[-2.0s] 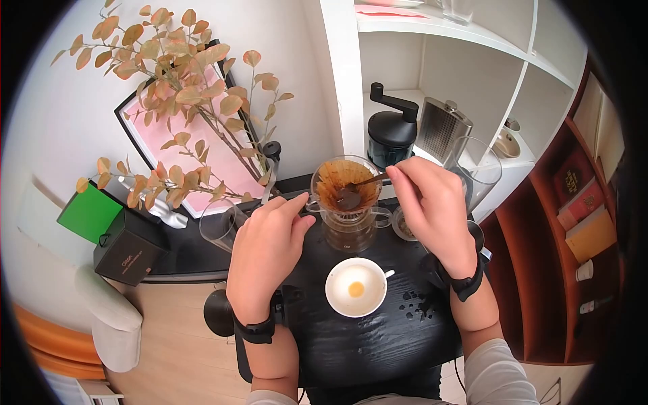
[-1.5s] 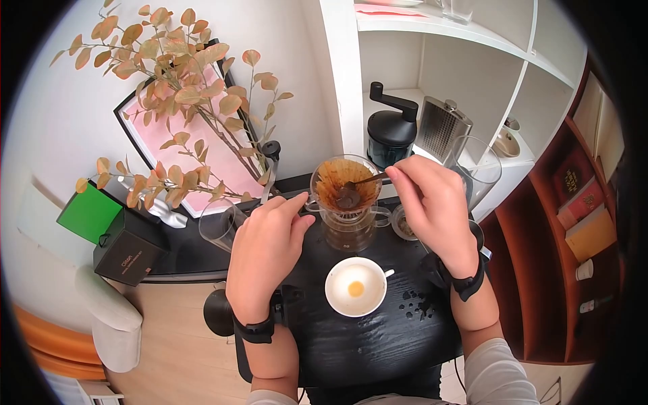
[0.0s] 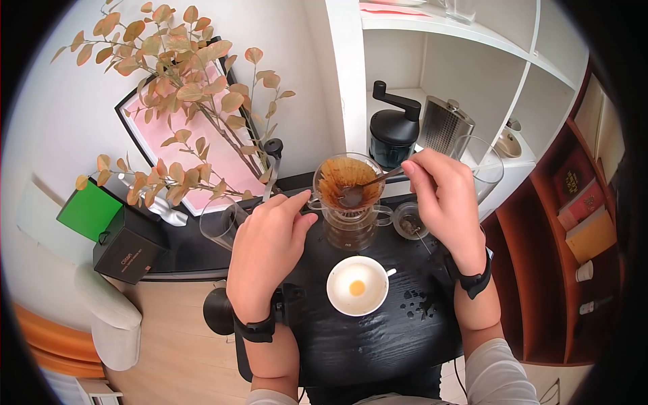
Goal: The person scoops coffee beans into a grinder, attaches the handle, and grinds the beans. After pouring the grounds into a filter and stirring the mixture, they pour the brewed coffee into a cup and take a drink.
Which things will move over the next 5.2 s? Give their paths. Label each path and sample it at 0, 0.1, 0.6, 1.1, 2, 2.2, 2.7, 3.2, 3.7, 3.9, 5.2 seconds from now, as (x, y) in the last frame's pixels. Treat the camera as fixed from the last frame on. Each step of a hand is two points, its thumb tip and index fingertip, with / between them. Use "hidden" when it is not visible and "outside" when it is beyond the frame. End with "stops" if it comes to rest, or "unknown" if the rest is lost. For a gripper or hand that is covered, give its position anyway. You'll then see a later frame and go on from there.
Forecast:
long stirring spoon: (383, 177) (382, 171) (377, 173) (375, 179) (357, 176) (363, 183) (363, 178) (355, 164) (377, 173) (372, 163) (375, 175)
left hand: (308, 217)/(305, 192) (308, 217)/(304, 192) (311, 218)/(306, 197) (308, 219)/(305, 192) (284, 215)/(279, 196) (272, 213)/(268, 190) (290, 215)/(285, 192) (309, 211)/(304, 189) (311, 203)/(310, 186) (306, 203)/(305, 187) (311, 203)/(314, 182)
right hand: (406, 165)/(412, 168) (405, 164)/(412, 169) (400, 168)/(407, 172) (398, 169)/(402, 171) (380, 156)/(387, 158) (384, 169)/(391, 174) (392, 162)/(396, 164) (377, 147)/(383, 151) (395, 158)/(402, 166) (393, 147)/(399, 153) (399, 162)/(404, 164)

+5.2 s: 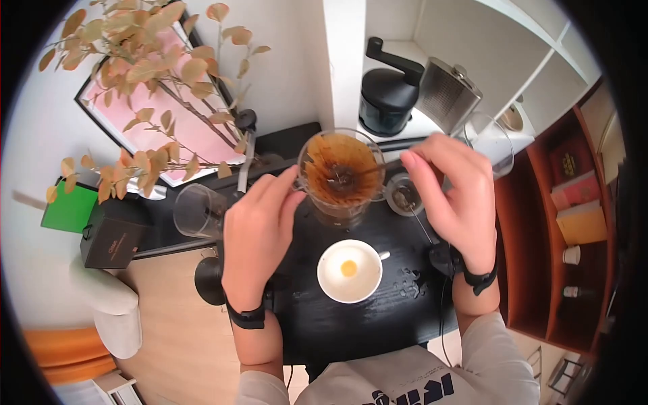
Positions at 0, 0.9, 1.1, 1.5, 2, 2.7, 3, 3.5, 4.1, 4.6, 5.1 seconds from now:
right hand: (406, 156)/(413, 158) (412, 159)/(414, 160) (407, 170)/(412, 173) (407, 167)/(412, 170) (406, 167)/(409, 169) (404, 171)/(409, 171) (403, 173)/(407, 176) (406, 173)/(411, 174) (407, 164)/(411, 168) (407, 166)/(412, 171) (402, 168)/(408, 171)

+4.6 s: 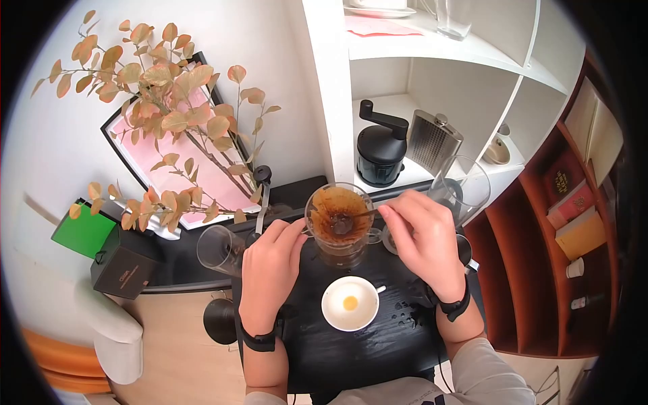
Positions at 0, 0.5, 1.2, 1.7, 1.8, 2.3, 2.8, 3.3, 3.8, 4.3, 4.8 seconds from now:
long stirring spoon: (362, 214) (364, 216) (367, 216) (366, 212) (365, 216) (371, 211) (378, 207) stops
steel gooseneck kettle: (463, 250) (463, 250) (463, 250) (463, 250) (463, 250) (463, 250) (463, 250) (453, 257) (468, 264) (447, 269) (438, 252)
left hand: (304, 236)/(305, 220) (303, 237)/(303, 221) (303, 235)/(303, 221) (303, 236)/(303, 221) (304, 236)/(303, 221) (301, 239)/(297, 225) (294, 240)/(289, 225) (287, 244)/(279, 223) (299, 236)/(294, 221) (299, 233)/(296, 227) (297, 231)/(294, 225)
right hand: (387, 208)/(391, 211) (383, 209)/(388, 212) (388, 210)/(391, 212) (390, 205)/(395, 209) (387, 205)/(393, 210) (388, 200)/(392, 208) (473, 238)/(474, 241) (467, 265)/(466, 272) (485, 274)/(482, 285) (483, 274)/(483, 288) (480, 255)/(483, 270)

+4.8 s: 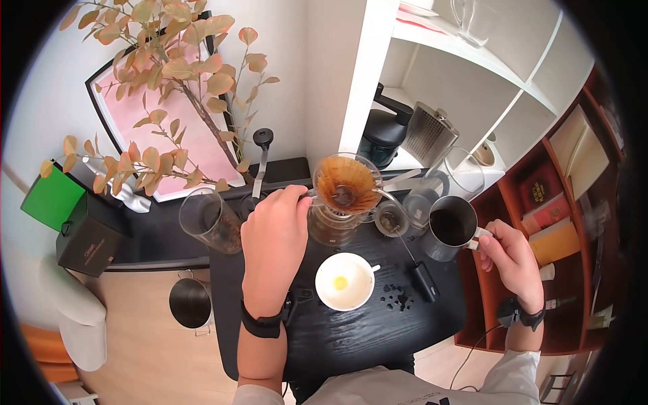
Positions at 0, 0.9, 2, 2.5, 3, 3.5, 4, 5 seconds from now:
steel gooseneck kettle: (450, 227) (453, 219) (454, 218) (455, 214) (453, 244) (450, 251) (439, 244) (431, 245)
right hand: (482, 235)/(483, 250) (486, 223)/(492, 237) (488, 220)/(494, 235) (489, 220)/(493, 235) (484, 256)/(479, 268) (472, 262)/(466, 274) (461, 254)/(456, 265) (403, 171)/(408, 187)

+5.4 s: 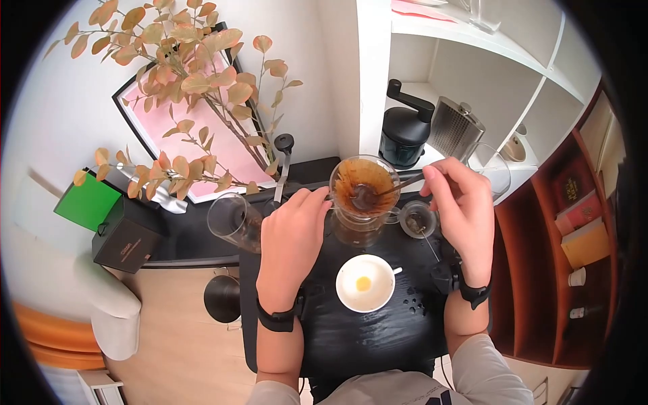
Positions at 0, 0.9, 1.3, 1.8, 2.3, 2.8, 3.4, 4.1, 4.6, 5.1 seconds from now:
long stirring spoon: (398, 186) (389, 189) (392, 195) (395, 191) (391, 187) (394, 187) (394, 187) (394, 191) (392, 195) (391, 199)
right hand: (424, 170)/(425, 179) (418, 191)/(421, 191) (418, 193)/(422, 195) (418, 188)/(423, 192) (417, 185)/(422, 190) (421, 182)/(428, 185) (420, 182)/(425, 186) (416, 181)/(426, 193) (414, 185)/(423, 196) (413, 189)/(422, 199)

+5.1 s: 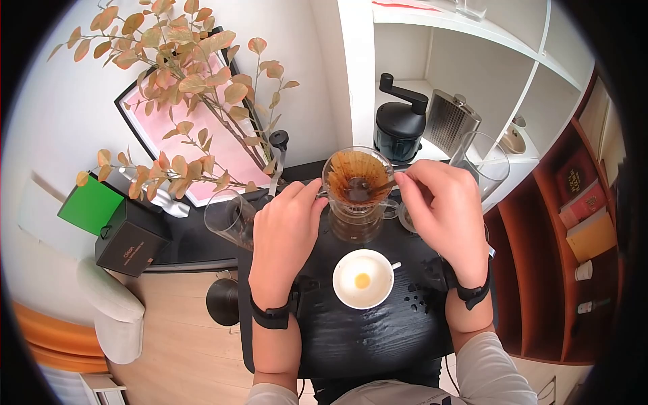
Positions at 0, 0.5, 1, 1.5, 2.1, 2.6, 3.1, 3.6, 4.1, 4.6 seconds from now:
long stirring spoon: (383, 186) (383, 189) (384, 180) (383, 176) (389, 168) (388, 175) (382, 175) (364, 186) stops
right hand: (404, 173)/(414, 184) (402, 176)/(409, 183) (401, 171)/(409, 180) (405, 169)/(413, 179) (415, 162)/(423, 168) (414, 167)/(422, 173) (405, 170)/(413, 174) (379, 192)/(397, 202) stops

